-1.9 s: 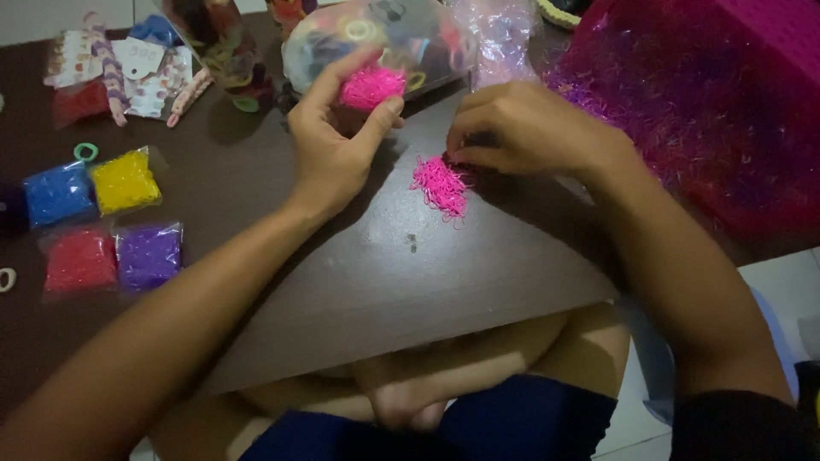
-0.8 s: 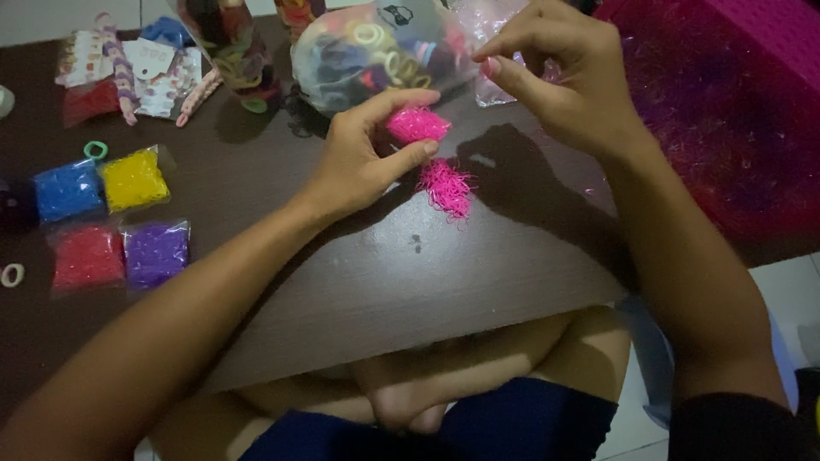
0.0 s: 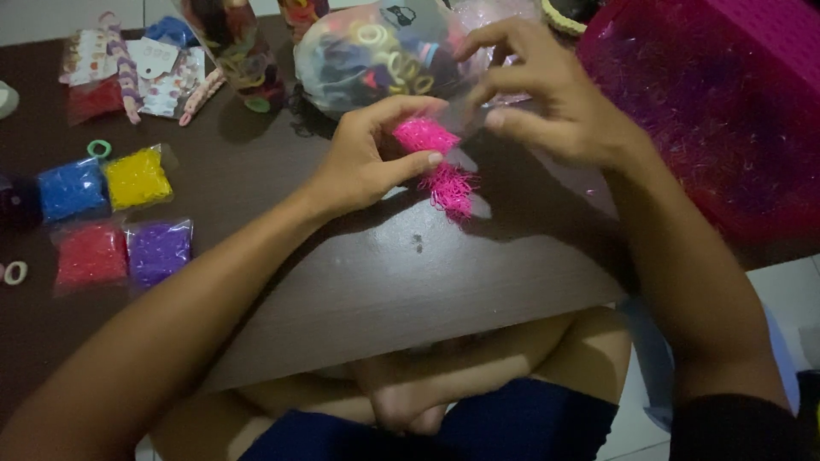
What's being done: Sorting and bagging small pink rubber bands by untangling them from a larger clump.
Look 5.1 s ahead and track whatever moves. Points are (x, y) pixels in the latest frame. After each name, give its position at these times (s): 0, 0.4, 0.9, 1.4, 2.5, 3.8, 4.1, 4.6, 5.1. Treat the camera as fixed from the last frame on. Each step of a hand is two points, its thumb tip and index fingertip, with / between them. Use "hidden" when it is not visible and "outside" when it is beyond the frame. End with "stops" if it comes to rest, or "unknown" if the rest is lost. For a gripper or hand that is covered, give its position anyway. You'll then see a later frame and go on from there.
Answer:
small clear bag of pink rubber bands: (428, 133) (425, 141) (426, 138) (430, 146) (429, 141) (428, 142) (401, 102) (390, 90) (393, 92)
left hand: (435, 163)/(445, 105) (438, 170)/(449, 123) (436, 162)/(448, 122) (441, 171)/(453, 133) (438, 165)/(449, 125) (438, 167)/(449, 128) (420, 116)/(412, 70) (411, 103)/(394, 53) (415, 108)/(400, 60)
right hand: (492, 125)/(476, 122) (477, 158)/(457, 150) (472, 143)/(462, 154) (466, 164)/(427, 138) (472, 148)/(465, 148) (475, 156)/(456, 143) (536, 80)/(510, 61) (479, 165)/(466, 156) (501, 187)/(484, 159)

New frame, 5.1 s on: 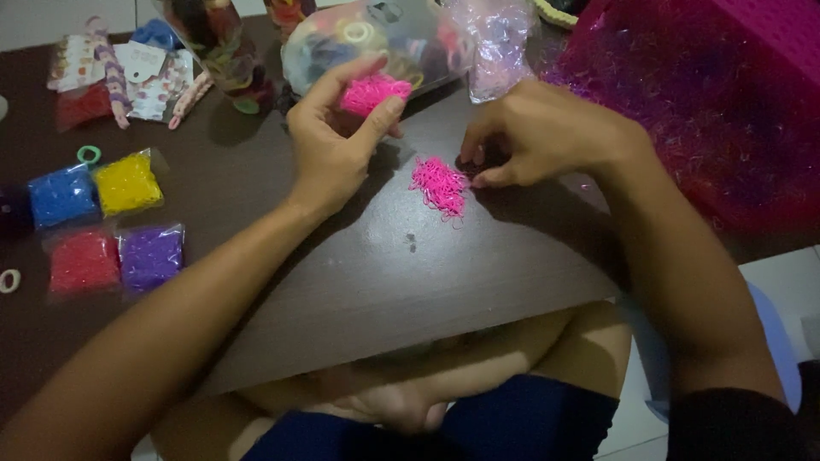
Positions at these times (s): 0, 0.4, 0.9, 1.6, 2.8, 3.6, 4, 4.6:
small clear bag of pink rubber bands: (377, 92) (379, 94) (387, 99) (408, 120) (415, 137) (412, 137) (413, 138) (378, 90)
left hand: (400, 108)/(383, 59) (399, 109)/(384, 59) (405, 117)/(393, 68) (425, 144)/(426, 93) (425, 162)/(437, 115) (426, 167)/(436, 117) (425, 166)/(435, 119) (396, 112)/(380, 54)
right hand: (491, 184)/(473, 156) (493, 179)/(478, 172) (501, 166)/(488, 153) (495, 76)/(503, 65) (462, 146)/(441, 129) (453, 129)/(441, 139) (452, 126)/(438, 125) (493, 81)/(470, 84)

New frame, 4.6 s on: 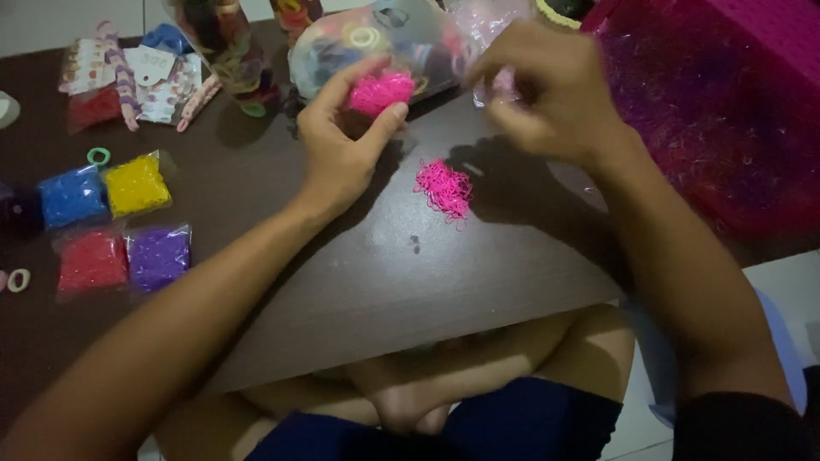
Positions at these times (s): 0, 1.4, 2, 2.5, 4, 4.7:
small clear bag of pink rubber bands: (383, 91) (385, 97) (386, 97) (383, 93) (422, 122) (418, 123)
left hand: (401, 113)/(386, 55) (403, 120)/(390, 66) (405, 123)/(394, 65) (402, 115)/(385, 60) (427, 152)/(434, 95) (425, 153)/(434, 102)
right hand: (497, 82)/(475, 85) (464, 152)/(458, 144) (473, 125)/(463, 122) (481, 152)/(465, 148) (468, 82)/(464, 79) (471, 102)/(453, 112)

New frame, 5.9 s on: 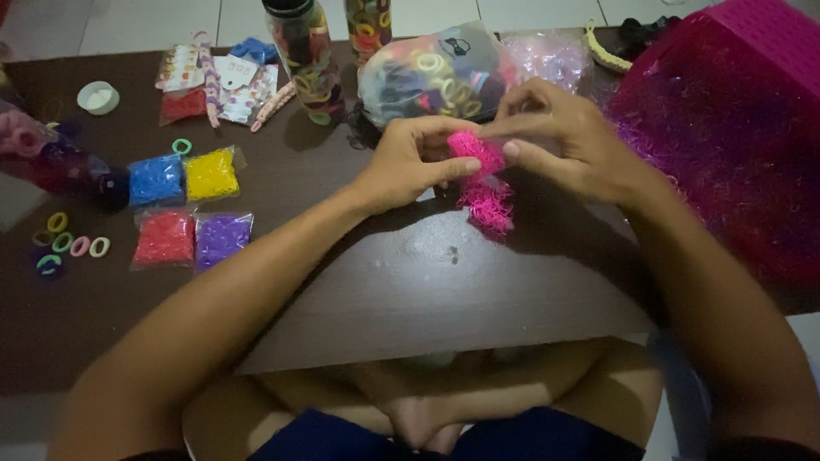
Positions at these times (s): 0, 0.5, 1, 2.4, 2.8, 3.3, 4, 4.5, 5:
small clear bag of pink rubber bands: (477, 151) (482, 151) (476, 147) (476, 153) (477, 156) (475, 155) (466, 129) (445, 106) (447, 108)
left hand: (472, 171)/(481, 137) (471, 171)/(480, 145) (469, 172)/(479, 142) (469, 175)/(482, 143) (469, 164)/(480, 151) (470, 163)/(480, 146) (459, 138)/(469, 116) (440, 115)/(442, 97) (441, 116)/(445, 99)
right hand: (508, 149)/(486, 140) (522, 131)/(492, 140) (518, 145)/(495, 153) (518, 152)/(488, 145) (525, 138)/(494, 136) (515, 157)/(485, 151) (601, 76)/(553, 83) (492, 174)/(455, 168) (502, 165)/(484, 157)

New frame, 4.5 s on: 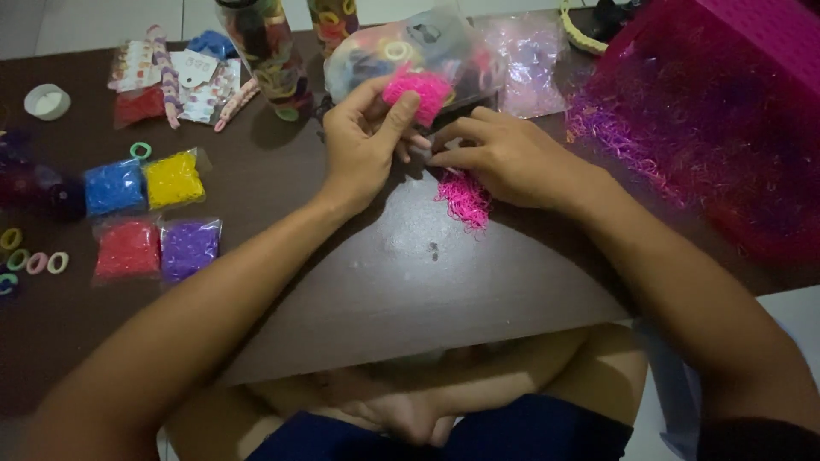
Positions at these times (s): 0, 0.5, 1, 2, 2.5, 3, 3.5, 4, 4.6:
small clear bag of pink rubber bands: (419, 95) (422, 96) (424, 98) (441, 107) (449, 120) (457, 137) (457, 134) (458, 141) (455, 147)
left hand: (414, 104)/(417, 85) (416, 105)/(420, 87) (420, 109)/(423, 89) (439, 125)/(446, 99) (447, 135)/(454, 108) (455, 161)/(463, 119) (452, 150)/(466, 115) (452, 151)/(466, 131) (452, 156)/(468, 137)
right hand: (474, 163)/(436, 159) (484, 153)/(465, 146) (472, 165)/(466, 158) (525, 63)/(526, 64) (527, 73)/(532, 73) (500, 100)/(501, 101) (517, 116)/(496, 115) (496, 149)/(482, 124) (495, 127)/(489, 141)

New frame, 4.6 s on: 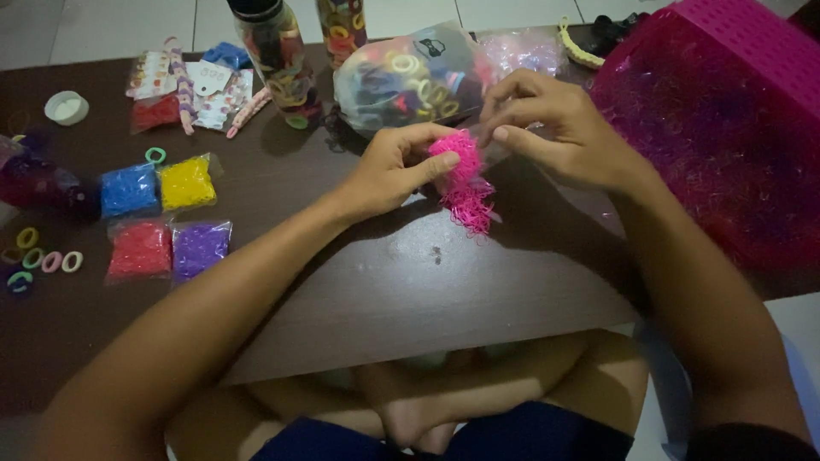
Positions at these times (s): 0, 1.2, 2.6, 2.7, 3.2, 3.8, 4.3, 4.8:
small clear bag of pink rubber bands: (457, 155) (474, 130) (482, 152) (482, 155) (489, 167) (483, 165) (478, 169) (477, 169)
left hand: (454, 163)/(470, 146) (375, 140)/(362, 102) (488, 173)/(488, 138) (477, 160)/(481, 138) (481, 171)/(487, 149) (473, 174)/(485, 151) (485, 177)/(487, 146) (483, 175)/(483, 145)
right hand: (496, 136)/(490, 150) (509, 111)/(505, 137) (504, 117)/(503, 134) (507, 120)/(502, 137) (501, 139)/(494, 146) (535, 128)/(491, 143) (519, 123)/(498, 136) (510, 139)/(504, 158)

